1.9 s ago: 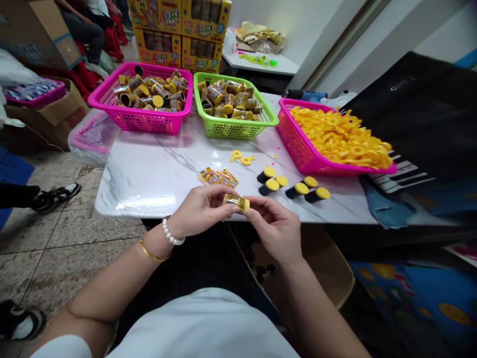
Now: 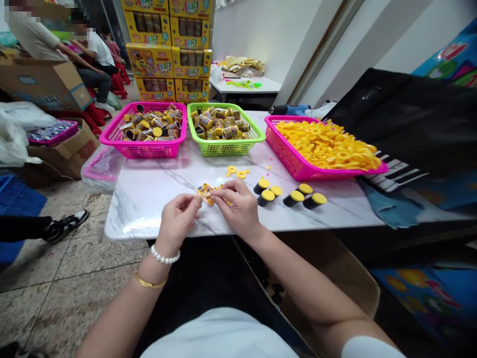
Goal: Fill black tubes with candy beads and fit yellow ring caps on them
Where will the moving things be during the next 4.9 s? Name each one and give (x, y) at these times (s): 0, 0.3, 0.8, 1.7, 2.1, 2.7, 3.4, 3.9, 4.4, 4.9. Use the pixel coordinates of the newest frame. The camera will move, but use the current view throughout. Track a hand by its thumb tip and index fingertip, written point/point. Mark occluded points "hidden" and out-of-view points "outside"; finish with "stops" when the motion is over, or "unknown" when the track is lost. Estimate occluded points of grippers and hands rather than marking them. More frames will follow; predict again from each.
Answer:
black tube with yellow cap: (265, 197) (265, 197) (265, 197) (265, 199) (262, 199) (245, 202) (252, 209) (237, 211) (228, 219) (249, 237)
yellow printed label sleeve: (218, 193) (221, 203) (228, 209) (215, 209) (226, 204) (226, 204) (231, 206) (217, 211) (223, 218) (251, 246)
left hand: (203, 196)/(200, 203) (220, 206)/(217, 213) (221, 208)/(221, 212) (219, 205)/(213, 211) (223, 199)/(217, 201) (226, 199)/(218, 204) (219, 202)/(218, 206) (229, 212)/(227, 209) (240, 230)/(239, 213) (279, 268)/(258, 243)
right hand: (213, 195)/(209, 195) (223, 207)/(222, 205) (235, 204)/(233, 220) (245, 199)/(256, 197) (266, 198)/(270, 188) (251, 196)/(252, 197) (242, 213)/(258, 204) (237, 220)/(244, 204) (236, 227)/(236, 216) (265, 261)/(264, 240)

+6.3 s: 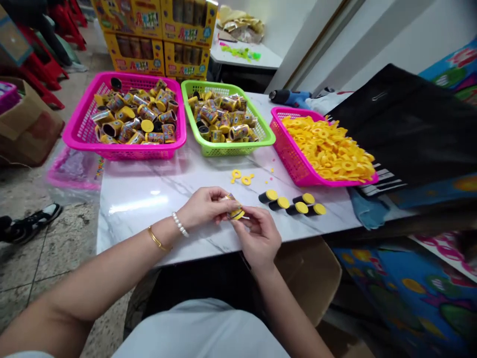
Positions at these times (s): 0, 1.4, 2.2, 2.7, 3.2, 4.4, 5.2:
black tube with yellow cap: (235, 210) (234, 212) (231, 218) (234, 217) (266, 139) hidden hidden
yellow printed label sleeve: (233, 208) (233, 210) (230, 217) (233, 216) (264, 138) hidden hidden
yellow printed label sleeve: hidden hidden hidden hidden hidden (242, 211) (240, 200)
left hand: (245, 205)/(234, 207) (243, 207)/(233, 213) (243, 204)/(230, 216) (240, 200)/(233, 211) (238, 194)/(235, 195) (236, 212)/(236, 212) (236, 201)/(232, 204)
right hand: (234, 218)/(242, 208) (240, 218)/(243, 216) (234, 224)/(236, 219) (235, 220)/(237, 211) (254, 142)/(258, 127) (255, 209)/(242, 214) (249, 197)/(237, 203)

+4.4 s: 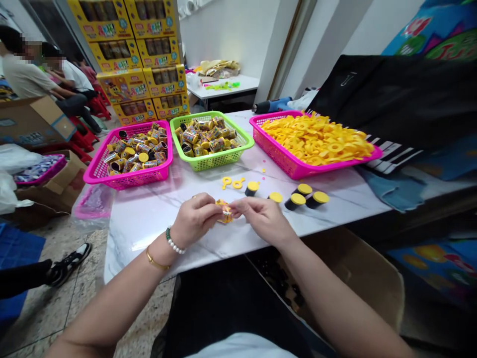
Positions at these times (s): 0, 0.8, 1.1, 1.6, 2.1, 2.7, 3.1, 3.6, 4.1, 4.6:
black tube with yellow cap: (251, 189) (251, 189) (251, 189) (251, 189) (249, 188) (226, 191) (225, 199) (224, 197) (221, 202) (219, 209)
yellow printed label sleeve: (226, 210) (219, 199) (218, 197) (215, 198) (214, 201) (212, 196) (211, 198) (211, 197) (212, 201) (217, 207)
left hand: (221, 212)/(222, 213) (213, 199)/(214, 204) (214, 200)/(214, 205) (211, 199)/(210, 203) (214, 197)/(210, 202) (210, 195)/(205, 200) (211, 194)/(207, 200) (210, 195)/(209, 201) (222, 210)/(219, 200) (223, 209)/(221, 205)
right hand: (232, 203)/(228, 214) (225, 194)/(220, 203) (225, 195)/(221, 203) (217, 200)/(215, 209) (249, 188)/(248, 180) (224, 194)/(227, 189) (223, 204)/(226, 195) (221, 201)/(226, 193) (227, 210)/(224, 195) (225, 216)/(226, 209)

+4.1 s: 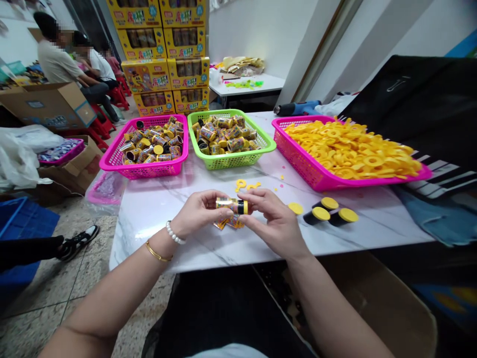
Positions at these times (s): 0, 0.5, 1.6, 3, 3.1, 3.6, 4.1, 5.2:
black tube with yellow cap: (238, 207) (234, 213) (230, 218) hidden hidden hidden hidden hidden
yellow printed label sleeve: (226, 204) (231, 211) (231, 217) hidden hidden hidden hidden hidden
yellow printed label sleeve: hidden hidden hidden (234, 207) (234, 209) (227, 210) (213, 209) (242, 209)
left hand: (238, 215)/(233, 204) (239, 214)/(234, 209) (234, 200)/(234, 215) (232, 211)/(228, 217) (230, 209)/(228, 216) (228, 208)/(227, 210) (217, 191)/(212, 197) (234, 210)/(226, 217)
right hand: (242, 216)/(240, 198) (238, 221)/(241, 214) (233, 225)/(231, 211) (231, 213)/(233, 217) (231, 211)/(236, 218) (231, 215)/(232, 216) (215, 215)/(218, 205) (242, 202)/(246, 208)

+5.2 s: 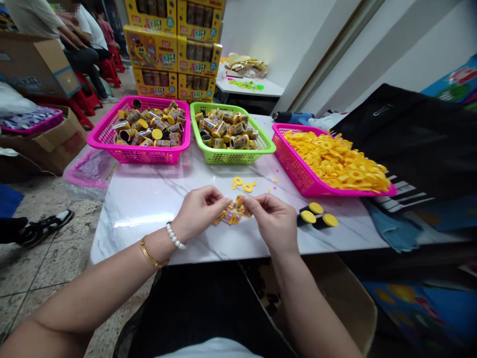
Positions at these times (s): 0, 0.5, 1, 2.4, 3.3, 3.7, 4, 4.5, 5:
black tube with yellow cap: (285, 211) (285, 211) (285, 211) (245, 204) (249, 205) (239, 210) (232, 210) (233, 216) (233, 211)
yellow printed label sleeve: (241, 205) (243, 192) (239, 195) (224, 198) (231, 198) (226, 204) (227, 208) (230, 214) (231, 211)
left hand: (235, 205)/(226, 211) (243, 201)/(237, 212) (234, 193)/(224, 196) (222, 194)/(222, 197) (229, 190)/(225, 196) (243, 213)/(232, 209) (241, 208)/(235, 208) (238, 197)/(235, 208) (236, 199)/(234, 213)
right hand: (243, 198)/(245, 205) (252, 189)/(250, 197) (249, 191)/(250, 197) (252, 208)/(250, 195) (242, 206)/(255, 198) (237, 217)/(240, 198) (236, 217)/(236, 204) (240, 218)/(239, 210) (240, 215)/(242, 211)

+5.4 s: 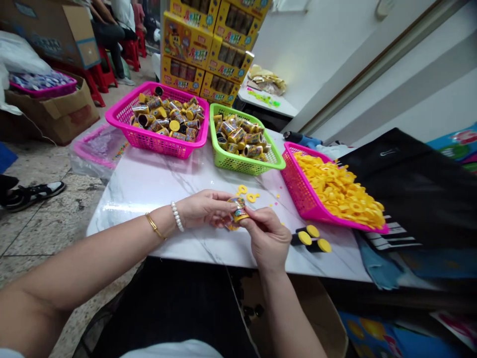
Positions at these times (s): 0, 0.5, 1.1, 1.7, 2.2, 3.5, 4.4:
black tube with yellow cap: (238, 211) (266, 146) hidden hidden hidden hidden hidden
yellow printed label sleeve: (238, 209) (264, 145) hidden hidden hidden hidden hidden
yellow printed label sleeve: hidden hidden (220, 213) (236, 196) (223, 188) (220, 182) (219, 176)
left hand: (245, 208)/(242, 212) (240, 199)/(231, 201) (221, 203)/(219, 206) (231, 205)/(232, 202) (218, 190)/(221, 193) (229, 183)/(216, 182) (231, 177)/(219, 176)
right hand: (240, 217)/(243, 210) (260, 158)/(265, 142) (286, 227)/(282, 222) (249, 211)/(244, 206) (256, 192)/(251, 194) (223, 176)/(222, 177) (223, 176)/(220, 181)

